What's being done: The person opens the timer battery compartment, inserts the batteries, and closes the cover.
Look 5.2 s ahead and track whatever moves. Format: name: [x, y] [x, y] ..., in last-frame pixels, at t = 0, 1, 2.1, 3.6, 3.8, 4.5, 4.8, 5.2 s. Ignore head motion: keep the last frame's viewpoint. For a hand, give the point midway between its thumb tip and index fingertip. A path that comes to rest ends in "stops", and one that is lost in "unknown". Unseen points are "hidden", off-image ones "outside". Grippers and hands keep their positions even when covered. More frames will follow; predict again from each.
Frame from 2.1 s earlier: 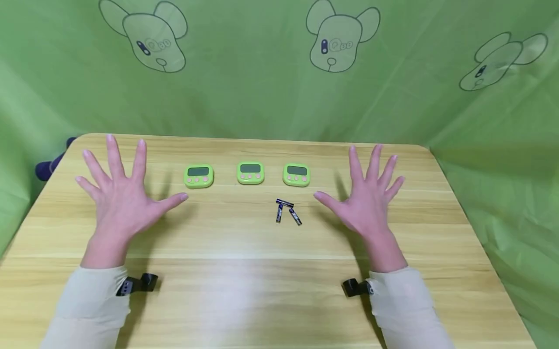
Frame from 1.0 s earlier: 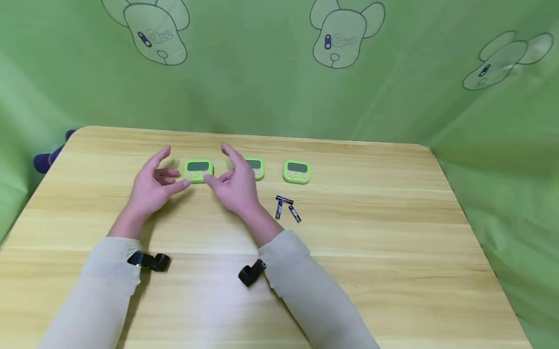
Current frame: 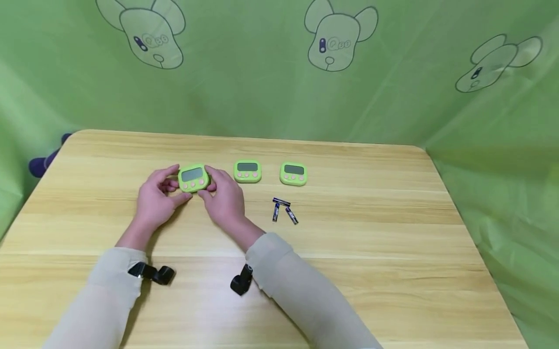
green digital timer: [193, 178] [230, 202] [228, 208] [220, 208] stops
left hand: [200, 180] [239, 203] [235, 199] stops
right hand: [216, 179] [248, 208] [250, 202] [259, 207] [260, 207] [298, 206] [304, 212] [304, 212]

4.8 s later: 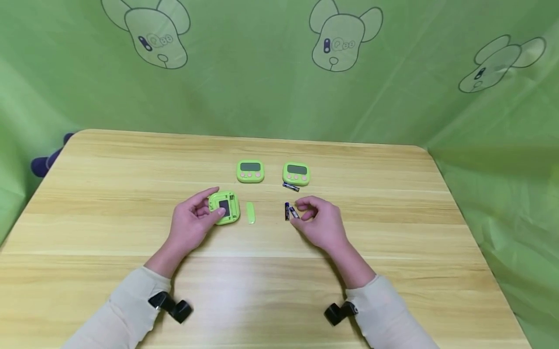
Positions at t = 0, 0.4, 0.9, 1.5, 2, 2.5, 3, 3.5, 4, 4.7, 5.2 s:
black AAA battery: [293, 211] [294, 212] [291, 204] [251, 214] [247, 215] [256, 206] [239, 209] [232, 206] [231, 205] [229, 205] [222, 200]
left hand: [236, 200] [236, 200] [236, 200] [236, 200] [236, 199] [236, 200] [236, 201] [236, 201] [234, 199] [233, 201] [225, 194]
right hand: [307, 212] [308, 212] [305, 203] [273, 212] [264, 213] [269, 210] [253, 214] [245, 214] [248, 209] [245, 205] [248, 210]

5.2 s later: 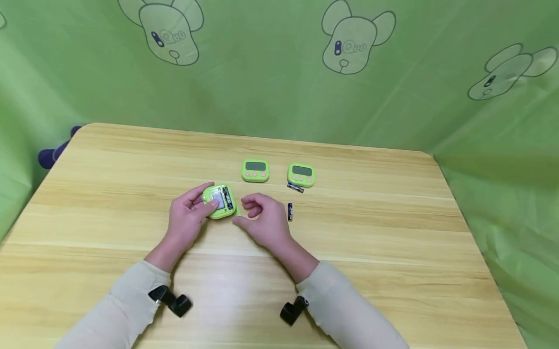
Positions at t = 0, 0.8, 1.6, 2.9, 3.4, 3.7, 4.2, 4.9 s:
green digital timer: [219, 202] [222, 203] [225, 206] [222, 208] [220, 202] [218, 189] [213, 183] [191, 169]
green battery cover: hidden [246, 205] [238, 203] [233, 206] [231, 201] hidden hidden hidden
left hand: [230, 192] [234, 195] [237, 198] [236, 198] [230, 193] [223, 188] [217, 185] [197, 168]
right hand: [253, 209] [260, 208] [254, 204] [250, 200] [241, 205] [244, 195] [242, 181] [217, 173]

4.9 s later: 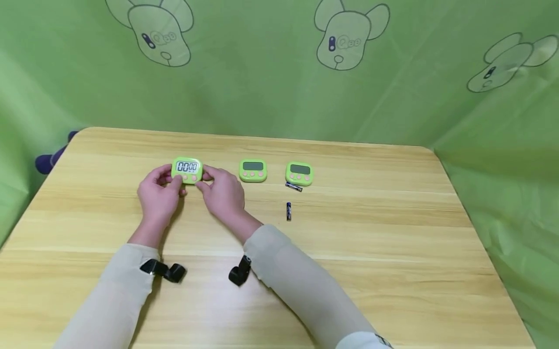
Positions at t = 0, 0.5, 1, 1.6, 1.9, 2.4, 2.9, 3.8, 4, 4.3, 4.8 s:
green digital timer: [253, 171] [253, 171] [253, 171] [253, 171] [253, 171] [253, 170] [246, 172] [236, 193] [235, 196] stops
left hand: [194, 170] [193, 168] [188, 171] [222, 185] [242, 178] [254, 170] [248, 171] [244, 182] [242, 185] [241, 188] [244, 190]
right hand: [214, 174] [213, 169] [217, 175] [242, 192] [263, 188] [274, 174] [268, 173] [256, 199] [260, 200] [262, 192] [258, 194]

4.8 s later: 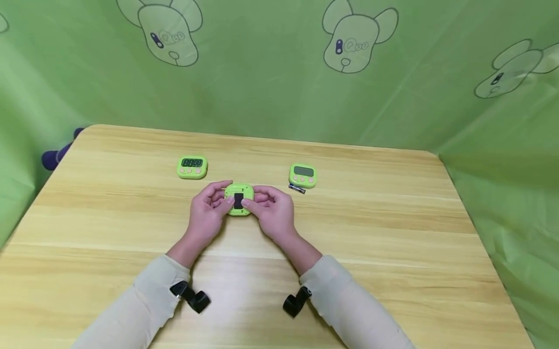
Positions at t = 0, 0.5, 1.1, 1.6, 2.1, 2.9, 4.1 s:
black AAA battery: hidden hidden hidden hidden hidden [302, 212] [271, 201]
right hand: [261, 195] [261, 196] [264, 193] [268, 198] [281, 201] [317, 211] [294, 194]

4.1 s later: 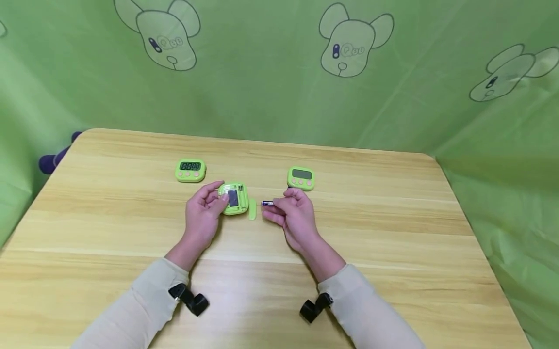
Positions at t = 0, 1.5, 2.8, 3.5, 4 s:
green digital timer: [233, 199] [234, 199] [229, 199] [216, 206] [217, 207]
black AAA battery: [269, 204] [275, 204] [212, 181] [212, 181] [219, 176]
left hand: [240, 190] [241, 190] [236, 189] [223, 196] [224, 195]
right hand: [292, 197] [284, 198] [274, 200] [239, 185] [236, 177]

